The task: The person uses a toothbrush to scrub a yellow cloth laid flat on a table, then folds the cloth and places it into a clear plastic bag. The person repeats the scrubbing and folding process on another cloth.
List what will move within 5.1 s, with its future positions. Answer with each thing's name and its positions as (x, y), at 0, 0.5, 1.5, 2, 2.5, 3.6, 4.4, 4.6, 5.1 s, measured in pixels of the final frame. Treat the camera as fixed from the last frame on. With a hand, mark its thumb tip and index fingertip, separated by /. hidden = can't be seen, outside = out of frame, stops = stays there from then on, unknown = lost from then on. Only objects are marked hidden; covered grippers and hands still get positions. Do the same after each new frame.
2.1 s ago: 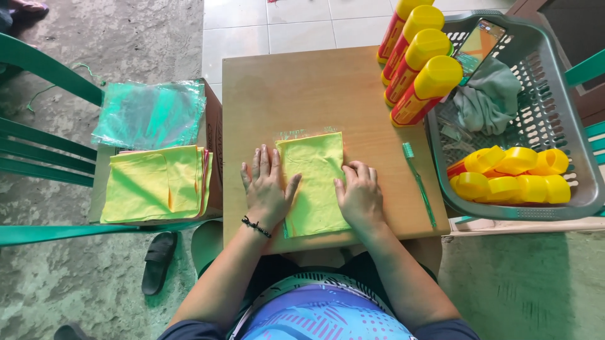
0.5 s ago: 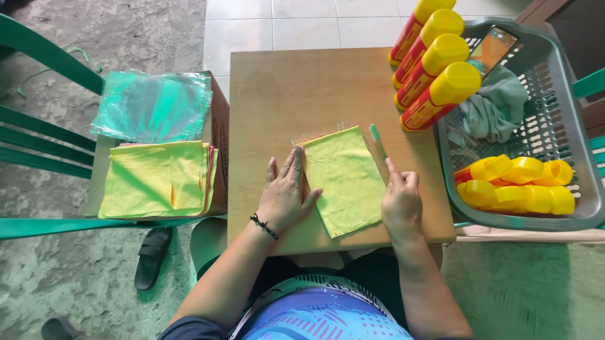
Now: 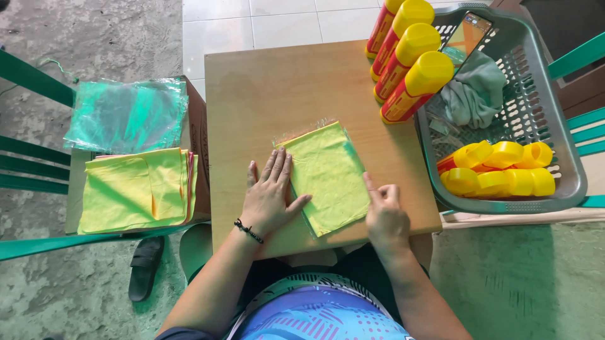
green toothbrush: (365, 176) (352, 178) (369, 173) (369, 173) (372, 165) (358, 165) (327, 172) (355, 163) (329, 188)
left hand: (311, 198)/(290, 156) (310, 198)/(289, 155) (310, 195)/(290, 153) (310, 196)/(291, 154) (312, 200)/(291, 154) (310, 194)/(287, 150) (312, 198)/(288, 152) (313, 199)/(288, 152) (316, 203)/(298, 167)
right hand: (375, 204)/(362, 175) (366, 206)/(350, 180) (397, 258)/(400, 250) (398, 242)/(411, 248) (378, 184)/(377, 171) (363, 183)/(355, 163) (337, 188)/(327, 168) (359, 185)/(354, 163) (338, 208)/(328, 186)

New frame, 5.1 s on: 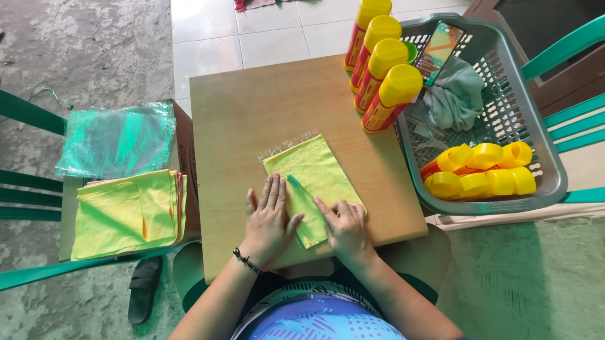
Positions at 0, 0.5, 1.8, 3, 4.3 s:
green toothbrush: (315, 200) (318, 216) (366, 222) (385, 219) (351, 190)
left hand: (303, 215)/(283, 181) (304, 221)/(285, 187) (311, 234)/(291, 192) (311, 239)/(288, 193) (282, 182)/(276, 154)
right hand: (326, 219)/(314, 198) (330, 232)/(319, 211) (374, 244)/(368, 222) (388, 242)/(385, 221) (359, 206)/(346, 193)

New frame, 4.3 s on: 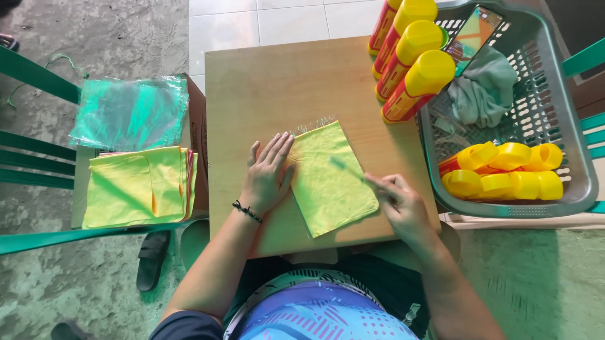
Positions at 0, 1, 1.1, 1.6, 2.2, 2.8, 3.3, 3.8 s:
green toothbrush: (366, 179) (353, 173) (375, 167) (363, 174) (361, 150) (344, 168) (367, 192) (392, 195)
left hand: (295, 166)/(291, 136) (319, 192)/(291, 148) (319, 191)/(291, 148) (319, 194)/(291, 149) (319, 194)/(290, 149) (319, 197)/(291, 149) (318, 205)/(308, 168) (317, 214)/(303, 177)
right hand: (373, 197)/(361, 183) (361, 195)/(351, 171) (376, 193)/(370, 168) (367, 199)/(359, 175) (369, 169)/(359, 151) (357, 188)/(346, 168) (376, 215)/(366, 191) (396, 221)/(390, 197)

